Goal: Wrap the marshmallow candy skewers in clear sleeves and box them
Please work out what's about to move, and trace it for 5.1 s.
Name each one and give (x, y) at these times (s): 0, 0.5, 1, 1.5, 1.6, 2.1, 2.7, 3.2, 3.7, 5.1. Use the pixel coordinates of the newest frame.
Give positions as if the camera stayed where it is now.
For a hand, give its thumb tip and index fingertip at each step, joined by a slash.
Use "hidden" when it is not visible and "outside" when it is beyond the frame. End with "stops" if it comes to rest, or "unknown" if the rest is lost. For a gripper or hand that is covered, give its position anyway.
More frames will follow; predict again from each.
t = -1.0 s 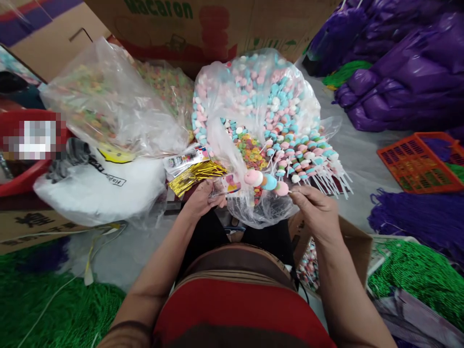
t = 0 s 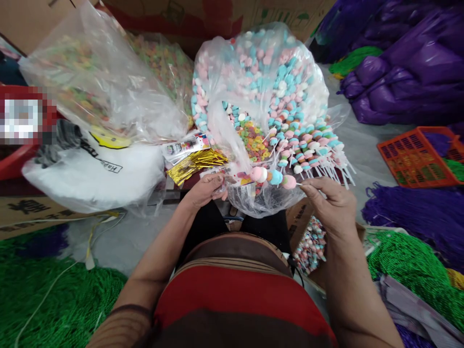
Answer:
pink, white and blue marshmallow skewer: (273, 178) (284, 151) (257, 140) (252, 149) (285, 148) (277, 180) (280, 182) (279, 183) (281, 185) (267, 190)
clear printed candy sleeve: (233, 180) (238, 176) (245, 180) (241, 179) (235, 176) (236, 177) (242, 183) (243, 181) (244, 184) (241, 186)
left hand: (221, 176)/(229, 182) (228, 172)/(234, 181) (236, 178)/(239, 184) (228, 173)/(233, 182) (222, 171)/(225, 182) (225, 174)/(230, 183) (231, 177)/(238, 184) (230, 176)/(238, 184) (231, 178)/(239, 185) (240, 180)/(243, 183)
right hand: (301, 185)/(298, 187) (296, 174)/(290, 177) (269, 171)/(264, 176) (271, 175)/(266, 178) (286, 176)/(279, 177) (302, 189)/(298, 191) (308, 190)/(308, 192) (301, 194)/(303, 195) (308, 194)/(308, 195) (293, 198)/(291, 202)

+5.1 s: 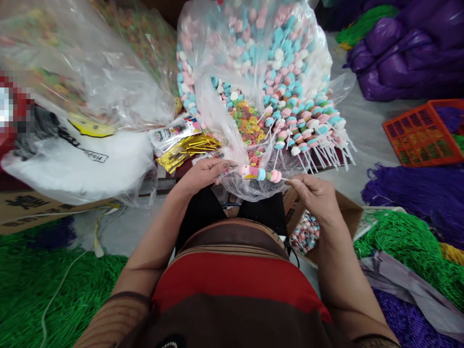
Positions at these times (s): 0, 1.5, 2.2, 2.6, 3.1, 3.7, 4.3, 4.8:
pink, white and blue marshmallow skewer: (261, 174) (228, 159) (224, 156) stops
clear printed candy sleeve: (233, 170) (192, 118) (196, 117) (195, 127) (195, 125) (193, 135) stops
left hand: (231, 164)/(236, 168) (209, 120)/(227, 106) (203, 114)/(216, 111) (201, 111)/(219, 127) (215, 122)/(223, 136) (208, 119)/(210, 128) (227, 135)/(227, 142) (189, 111)/(198, 111)
right hand: (288, 180)/(287, 185) (251, 179)/(243, 177) (245, 174)/(242, 179) (246, 176)/(242, 184) (241, 178)/(241, 181) (247, 177)/(242, 177) (241, 177)/(239, 180) (244, 174)/(244, 176)

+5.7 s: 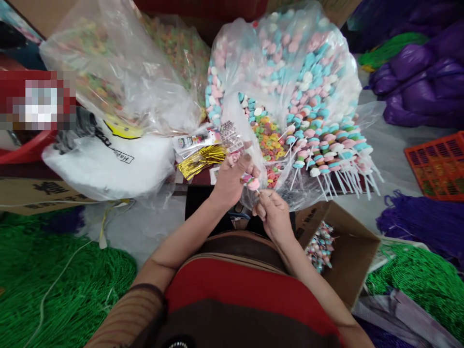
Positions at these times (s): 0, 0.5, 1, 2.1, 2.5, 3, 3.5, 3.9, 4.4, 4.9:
pink, white and blue marshmallow skewer: (245, 174) (250, 173) (246, 170) (249, 153) (250, 158) (284, 176) (264, 161) (189, 138) (192, 138) (224, 145)
clear printed candy sleeve: (236, 151) (242, 152) (245, 164) (252, 160) (251, 160) (285, 175) (265, 160) (189, 138) (192, 138) (225, 142)
gold twist tie: hidden hidden hidden hidden hidden hidden hidden hidden (225, 153) (221, 162)
left hand: (254, 152)/(251, 148) (266, 170)/(263, 166) (256, 150)/(254, 160) (260, 168)/(259, 168) (266, 174)/(265, 176) (283, 199)/(270, 196) (254, 176)/(248, 183) (194, 147)/(200, 163) (198, 150)/(203, 163) (225, 166)/(224, 170)
right hand: (261, 192)/(256, 197) (259, 195)/(251, 200) (253, 197)/(248, 205) (262, 193)/(254, 184) (266, 192)/(263, 203) (269, 179)/(272, 174) (252, 162)/(258, 154) (224, 160)/(221, 162) (227, 153)/(225, 159) (225, 165)/(223, 167)

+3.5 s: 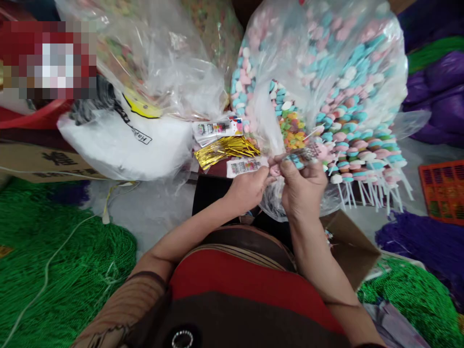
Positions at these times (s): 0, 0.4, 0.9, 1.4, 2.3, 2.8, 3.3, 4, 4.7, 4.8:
pink, white and blue marshmallow skewer: (295, 160) (214, 124) (217, 125) (249, 138) (274, 143) (286, 156) (279, 140) (290, 148) (262, 192) (264, 176)
clear printed candy sleeve: (296, 159) (214, 124) (217, 125) (251, 135) (276, 140) (288, 153) (281, 137) (291, 146) (262, 194) (264, 178)
gold twist tie: hidden hidden (244, 146) (242, 155) (264, 164) (272, 175) (267, 162) (270, 168) (267, 159) (268, 157)
left hand: (280, 175)/(268, 181) (217, 135)/(221, 153) (221, 138)/(223, 154) (245, 160)/(243, 163) (267, 156)/(259, 174) (275, 169)/(268, 188) (271, 152)/(262, 171) (276, 168)/(279, 147) (246, 137)/(266, 183) (258, 146)/(258, 187)
right hand: (284, 160)/(288, 152) (242, 153)/(238, 154) (246, 146)/(243, 152) (247, 159)/(243, 161) (265, 163)/(265, 170) (272, 176)/(270, 179) (273, 161)/(268, 171) (271, 168)/(273, 172) (268, 161)/(267, 166) (273, 161)/(269, 166)

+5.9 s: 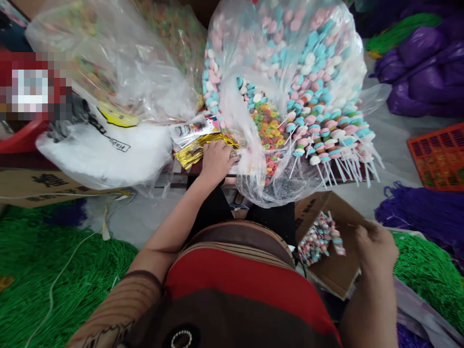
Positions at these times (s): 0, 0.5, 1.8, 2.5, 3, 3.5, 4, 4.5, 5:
clear printed candy sleeve: (238, 162) (236, 161) (245, 151) (261, 159) (247, 141) (235, 130) (238, 138) (253, 152) (249, 158)
blue and pink marshmallow skewer: hidden hidden hidden hidden (298, 107) (301, 105) (311, 129) (280, 162) (287, 166)
left hand: (235, 155)/(231, 154) (236, 152)/(232, 146) (246, 155)/(238, 162) (257, 161)/(247, 171) (235, 144)/(234, 152) (225, 140)/(227, 145) (223, 145)/(228, 149) (232, 156)/(236, 158) (232, 160)/(237, 161)
right hand: (355, 219)/(351, 220) (322, 197)/(317, 192) (249, 156)/(253, 140) (272, 151)/(274, 175) (282, 122)/(280, 127) (289, 117)/(281, 123) (303, 161)/(299, 162) (316, 177)/(309, 178) (328, 179)/(323, 179)

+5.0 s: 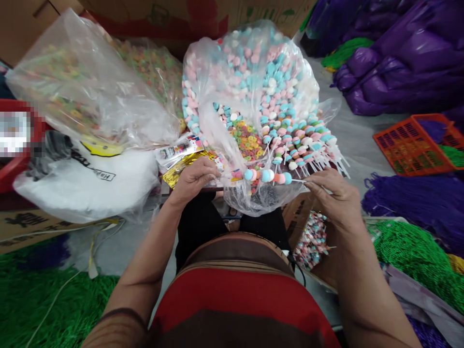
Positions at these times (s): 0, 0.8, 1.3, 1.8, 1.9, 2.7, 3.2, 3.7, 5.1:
clear printed candy sleeve: (227, 177) (232, 181) (235, 178) (236, 169) (235, 168) (218, 172) (223, 175) (227, 176) (231, 174)
blue and pink marshmallow skewer: (268, 176) (271, 181) (264, 133) (212, 162) (211, 165) (253, 172) (259, 175) (264, 177) (270, 175)
left hand: (216, 177)/(221, 178) (224, 180)/(227, 182) (227, 178)/(230, 181) (225, 172)/(228, 172) (223, 170)/(226, 170) (210, 167)/(212, 169) (216, 173)/(218, 176) (219, 174)/(221, 178) (219, 174)/(222, 177)
right hand: (304, 183)/(300, 184) (305, 186)/(303, 188) (283, 174)/(276, 173) (250, 180)/(242, 185) (247, 184)/(241, 190) (283, 184)/(273, 185) (300, 185)/(292, 185) (306, 187)/(299, 186) (309, 188)/(306, 194)

